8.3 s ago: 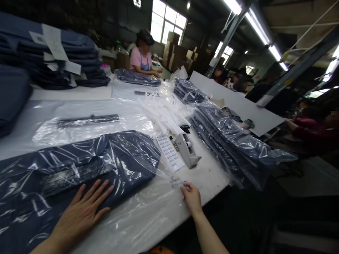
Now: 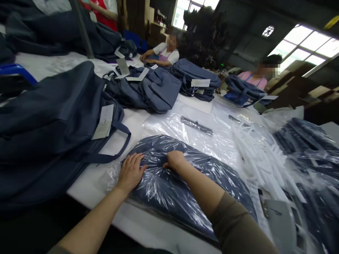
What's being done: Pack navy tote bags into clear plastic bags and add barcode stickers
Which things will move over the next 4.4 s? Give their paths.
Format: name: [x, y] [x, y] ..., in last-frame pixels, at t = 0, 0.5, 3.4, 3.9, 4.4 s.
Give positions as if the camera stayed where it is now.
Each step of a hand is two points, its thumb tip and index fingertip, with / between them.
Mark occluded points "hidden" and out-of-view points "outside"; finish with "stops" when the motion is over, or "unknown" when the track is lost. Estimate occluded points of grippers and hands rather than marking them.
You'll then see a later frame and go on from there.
navy tote bag: [185, 185] [183, 181] [223, 195] stops
clear plastic bag: [181, 188] [178, 185] [218, 198] stops
barcode sticker sheet: [258, 208] [258, 208] [281, 216] [291, 222] [282, 220]
left hand: [147, 165]/[144, 156] [151, 172]/[144, 155] [269, 226]/[247, 219] [302, 250]/[290, 249] [279, 224]/[275, 228]
right hand: [164, 166]/[168, 159] [209, 235]/[200, 230] [289, 248]/[286, 241] outside/[302, 252] outside

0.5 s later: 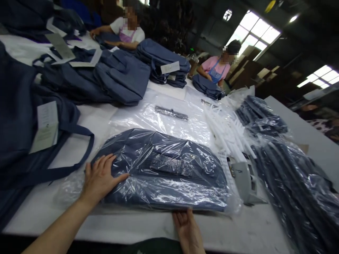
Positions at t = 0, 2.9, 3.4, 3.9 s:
navy tote bag: [162, 171] [197, 173] stops
clear plastic bag: [158, 176] [194, 177] stops
barcode sticker sheet: [227, 176] [240, 174] [247, 177] [241, 177]
left hand: [126, 172]/[115, 156] [231, 186]/[218, 186] [253, 194]/[246, 196] [239, 181]/[237, 184]
right hand: [190, 210]/[183, 208] [246, 195]/[244, 191] [252, 201]/[253, 195] [262, 205]/[262, 204]

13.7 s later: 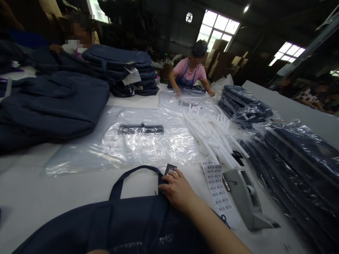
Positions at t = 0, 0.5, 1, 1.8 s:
navy tote bag with hang tags: [124, 227] [158, 219] [168, 222] [159, 217]
right hand: [164, 192]/[159, 189] [175, 185]/[166, 172] [182, 190]/[177, 180] [180, 175]/[178, 180]

